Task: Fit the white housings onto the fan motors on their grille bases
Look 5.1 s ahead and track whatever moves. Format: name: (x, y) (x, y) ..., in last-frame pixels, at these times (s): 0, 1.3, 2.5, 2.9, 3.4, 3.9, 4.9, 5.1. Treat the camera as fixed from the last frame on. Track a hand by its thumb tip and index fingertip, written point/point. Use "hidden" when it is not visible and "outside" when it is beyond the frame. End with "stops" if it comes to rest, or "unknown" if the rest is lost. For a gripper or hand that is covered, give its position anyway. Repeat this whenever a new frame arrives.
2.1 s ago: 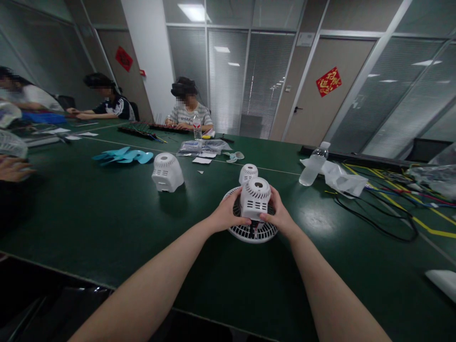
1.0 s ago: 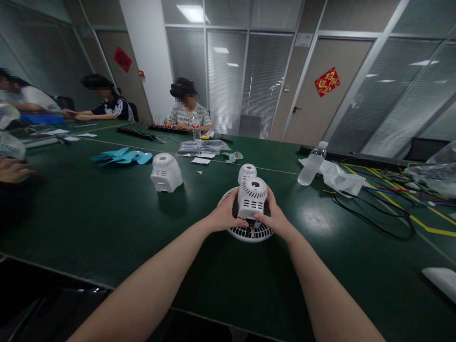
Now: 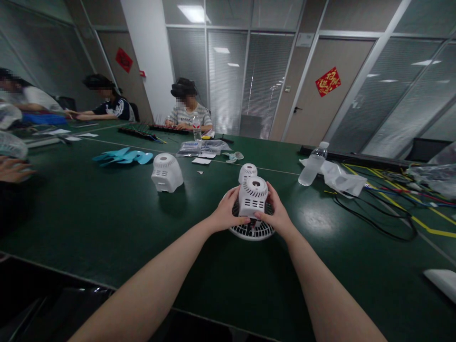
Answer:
right hand: (254, 213)/(266, 182) (256, 215)/(264, 186) (255, 217)/(263, 185) (251, 214)/(267, 181) (253, 215)/(265, 182) (253, 218)/(265, 183) (254, 222)/(266, 182) (255, 222)/(267, 182)

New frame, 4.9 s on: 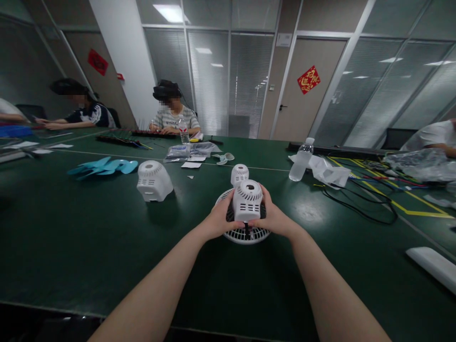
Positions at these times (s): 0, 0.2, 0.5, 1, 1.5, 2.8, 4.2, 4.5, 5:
white vented motor housing: (247, 199) (247, 200) (247, 199) (247, 200) (248, 200) (248, 200) (244, 198) (238, 195) (234, 195)
round white fan grille with motor: (245, 228) (245, 228) (245, 228) (245, 228) (245, 228) (245, 228) (246, 220) (240, 213) (240, 215)
left hand: (244, 225)/(236, 189) (243, 228)/(236, 190) (239, 219)/(234, 189) (238, 214)/(236, 188) (239, 216)/(237, 188) (239, 218)/(236, 188) (251, 222)/(231, 190) (244, 219)/(226, 190) (239, 213)/(219, 190)
right hand: (249, 223)/(257, 182) (250, 223)/(259, 181) (255, 221)/(261, 182) (254, 212)/(259, 181) (255, 211)/(259, 180) (253, 218)/(258, 181) (265, 200)/(266, 201) (260, 202)/(260, 197) (265, 199)/(268, 210)

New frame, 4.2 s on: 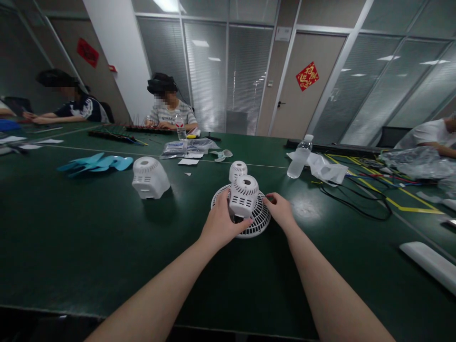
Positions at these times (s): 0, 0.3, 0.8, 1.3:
white vented motor housing: (243, 196) (237, 192) (233, 192) (230, 190)
round white fan grille with motor: (244, 218) (238, 210) stops
left hand: (251, 219)/(230, 187) (243, 216)/(224, 187) (237, 210)/(218, 188) (233, 207)/(216, 188)
right hand: (263, 197)/(264, 198) (258, 199)/(259, 194) (264, 196)/(267, 207) (269, 196)/(269, 206)

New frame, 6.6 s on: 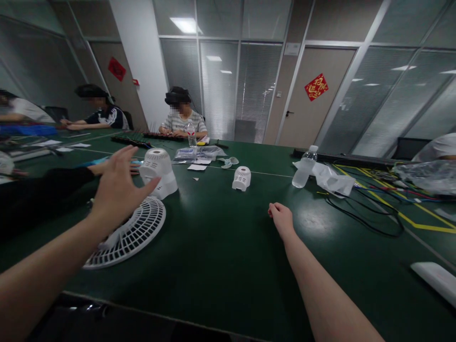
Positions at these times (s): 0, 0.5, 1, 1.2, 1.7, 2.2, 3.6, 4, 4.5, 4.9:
round white fan grille with motor: (128, 231) (128, 231) (120, 228) (121, 227) (190, 229) (239, 230) (238, 218) stops
white vented motor housing: (242, 179) (242, 179) (242, 179) (242, 179) (242, 179) (242, 179) (243, 177) (238, 171) (231, 178) (234, 192)
right hand: (269, 203)/(269, 212) (270, 204)/(269, 213) (269, 203)/(269, 213) (269, 203)/(269, 212) (269, 203)/(268, 212) (266, 206)/(267, 215) (253, 211)/(252, 200) (249, 219)/(250, 200) (247, 216)/(250, 198) (250, 210)/(253, 195)

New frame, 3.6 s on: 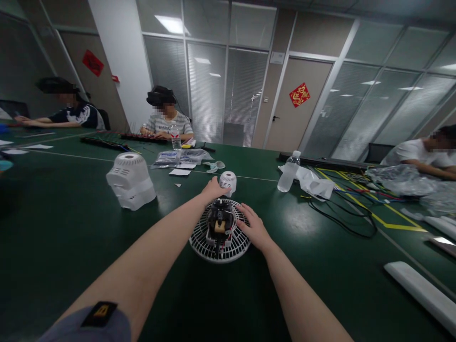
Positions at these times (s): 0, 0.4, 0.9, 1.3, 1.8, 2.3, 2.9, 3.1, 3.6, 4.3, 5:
white vented motor housing: (228, 182) (223, 177) (211, 186) (216, 201) (219, 205) stops
left hand: (231, 189)/(218, 178) (227, 186)/(217, 178) (212, 202)/(197, 183) (219, 218)/(199, 191) (217, 223)/(205, 193) (219, 231)/(208, 192) (219, 231)/(208, 193) (219, 231)/(210, 195) stops
right hand: (237, 220)/(236, 207) (232, 229)/(234, 208) (230, 226)/(234, 205) (234, 218)/(237, 202) (225, 226)/(235, 198) stops

